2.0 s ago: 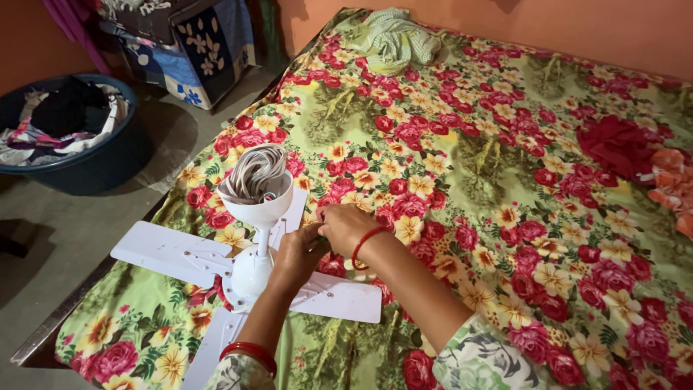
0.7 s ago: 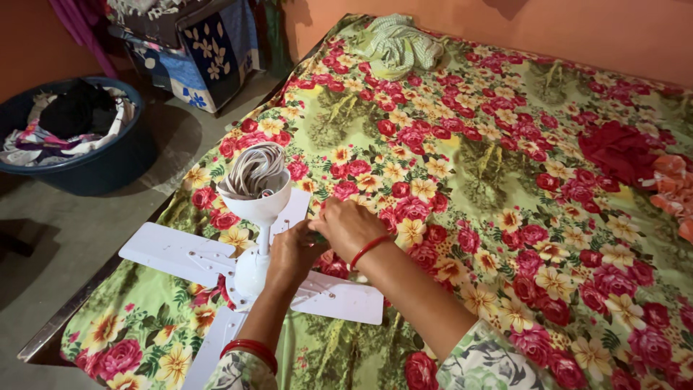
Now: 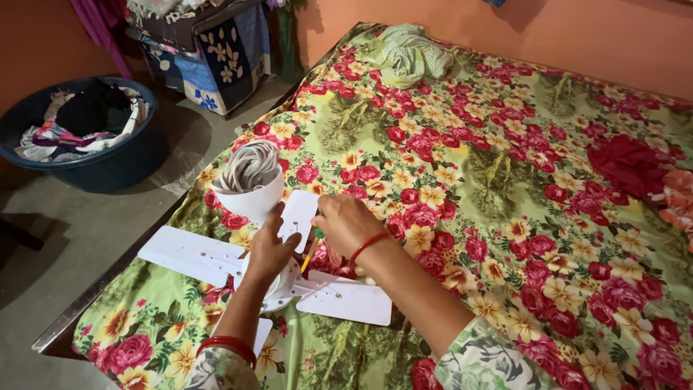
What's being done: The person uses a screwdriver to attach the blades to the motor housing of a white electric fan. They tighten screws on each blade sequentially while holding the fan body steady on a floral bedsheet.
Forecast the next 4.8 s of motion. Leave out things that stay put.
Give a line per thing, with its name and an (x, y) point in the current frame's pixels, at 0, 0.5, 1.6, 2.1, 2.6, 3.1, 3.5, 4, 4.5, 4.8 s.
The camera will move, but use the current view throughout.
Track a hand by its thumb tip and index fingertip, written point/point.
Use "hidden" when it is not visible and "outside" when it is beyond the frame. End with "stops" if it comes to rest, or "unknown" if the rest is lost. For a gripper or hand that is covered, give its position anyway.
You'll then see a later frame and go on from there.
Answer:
white electric fan with coiled cord: (263, 249) (272, 250) (275, 252) (275, 253) (261, 261) (253, 266) stops
left hand: (300, 236)/(280, 204) (311, 242)/(300, 214) (304, 207)/(221, 179) (298, 207)/(283, 185) (274, 226)/(257, 210) (271, 227)/(257, 211) stops
right hand: (315, 219)/(329, 219) (336, 236)/(331, 222) (305, 218)/(323, 210) (308, 221)/(325, 212) (304, 227)/(306, 217) (303, 216)/(310, 219) (312, 221)/(320, 210) (312, 223)/(305, 212) (279, 203)/(294, 225) (291, 193)/(315, 203)

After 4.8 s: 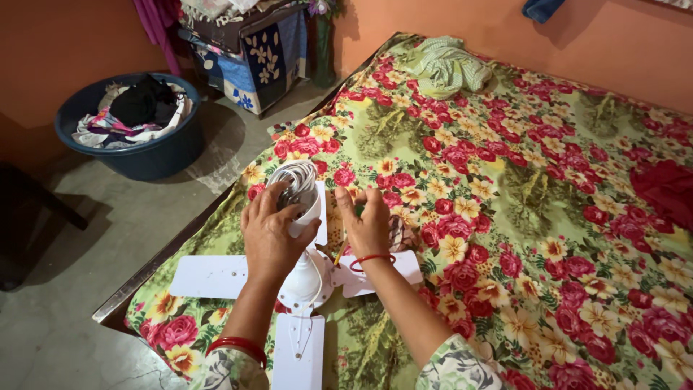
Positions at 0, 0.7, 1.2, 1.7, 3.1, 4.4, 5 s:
right hand: (339, 193)/(358, 205) (336, 221)/(348, 212) (353, 209)/(370, 198) (359, 208)/(353, 182) (347, 209)/(341, 191) (344, 203)/(346, 197) (349, 203)/(343, 195)

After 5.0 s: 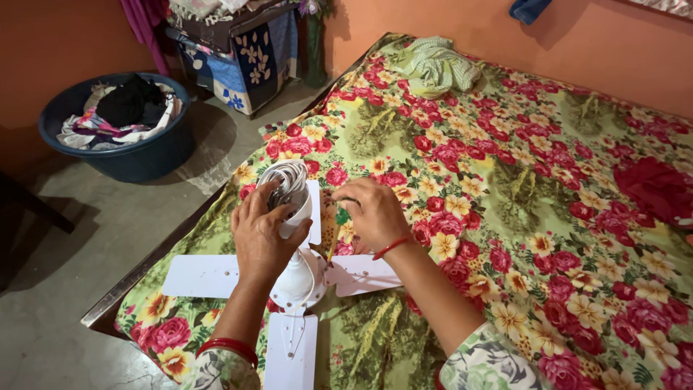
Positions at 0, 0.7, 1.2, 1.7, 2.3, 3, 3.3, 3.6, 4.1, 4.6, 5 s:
right hand: (343, 200)/(336, 193) (357, 183)/(370, 188) (348, 194)/(348, 180) (356, 196)/(338, 184) (349, 194)/(358, 187) (346, 194)/(344, 181) (347, 192)/(344, 178) (342, 194)/(347, 187) (346, 197)/(351, 190) (339, 193)/(338, 183) (344, 187)/(359, 183)

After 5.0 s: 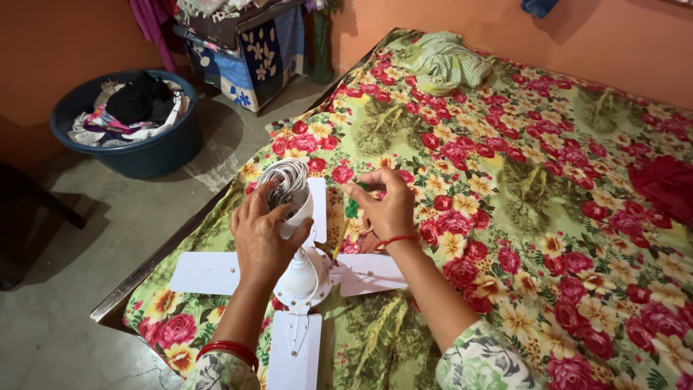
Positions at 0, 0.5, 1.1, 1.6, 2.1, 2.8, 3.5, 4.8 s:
green-handled yellow screwdriver: (349, 219) (345, 221) (347, 219) (350, 218) (374, 221) (381, 324) hidden (396, 306)
white fan blade: (370, 273) (370, 273) (370, 273) (370, 273) (370, 273) (385, 273) (382, 270) (377, 269)
left hand: (309, 226)/(296, 208) (309, 225)/(296, 208) (310, 225)/(295, 208) (308, 226)/(294, 209) (299, 229)/(274, 209) (298, 232)/(276, 202) (304, 220)/(278, 192) (308, 217)/(289, 194)
right hand: (346, 185)/(362, 181) (341, 195)/(344, 188) (356, 189)/(349, 183) (359, 189)/(357, 174) (391, 192)/(394, 185) (343, 243)/(347, 239) (335, 274)/(338, 264) (343, 279)/(338, 268)

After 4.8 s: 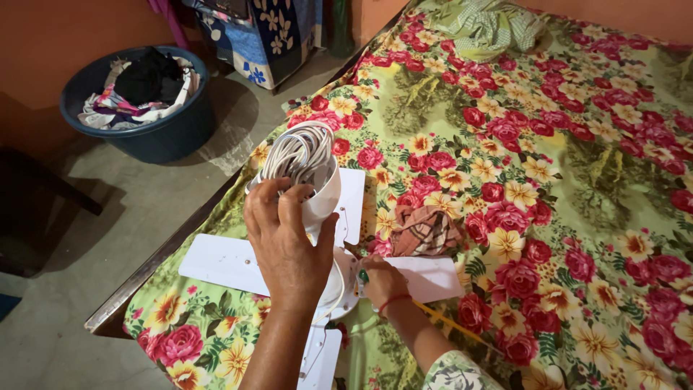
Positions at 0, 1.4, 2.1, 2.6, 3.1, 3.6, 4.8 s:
white electric fan with coiled cord: (326, 256) (323, 268) (325, 263) (325, 268) (325, 269) (327, 278) (320, 255)
green-handled yellow screwdriver: (431, 312) hidden (408, 346) (425, 340) (462, 361) (449, 333) (370, 297)
white fan blade: (417, 280) (415, 293) (411, 281) (436, 275) (525, 313) (521, 325) (525, 328)
left hand: (332, 217)/(307, 190) (320, 234)/(299, 206) (320, 230)/(299, 202) (315, 236)/(295, 207) (316, 238)/(297, 205) (319, 239)/(289, 195) (276, 212)/(267, 175)
right hand: (369, 279)/(363, 266) (433, 351)/(447, 352) (390, 293)/(396, 283) (431, 273)/(435, 269) (482, 279)/(480, 284) (476, 260)/(473, 261) (310, 186)/(326, 189)

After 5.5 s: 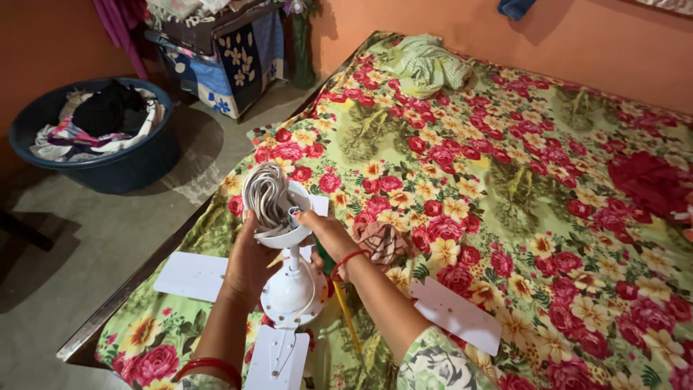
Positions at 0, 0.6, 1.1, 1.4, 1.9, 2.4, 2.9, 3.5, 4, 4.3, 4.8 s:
white electric fan with coiled cord: (292, 263) (293, 271) (287, 273) (289, 268) (283, 268) (286, 275) (287, 279) (284, 278) (281, 278) stops
green-handled yellow screwdriver: (339, 292) (346, 278) (361, 285) (361, 287) (348, 286) (359, 269) (334, 303) (317, 301) (309, 298) (304, 305) (290, 315)
left hand: (248, 217)/(277, 219) (267, 250)/(274, 238) (266, 243)/(264, 232) (302, 268)/(264, 230) (287, 260)/(265, 238) (259, 251)/(268, 238) (285, 261)/(269, 242) (286, 258)/(268, 240) (283, 259)/(268, 240) (282, 259)/(265, 241) (276, 265)/(270, 248)
right hand: (299, 213)/(296, 230) (302, 207)/(305, 225) (298, 214)/(297, 233) (304, 207)/(301, 221) (328, 248)/(327, 232) (335, 272)/(354, 273) (335, 294)/(337, 285) (316, 293)/(320, 281) (312, 290)/(315, 282) (304, 302)/(306, 293) (313, 302)/(297, 287)

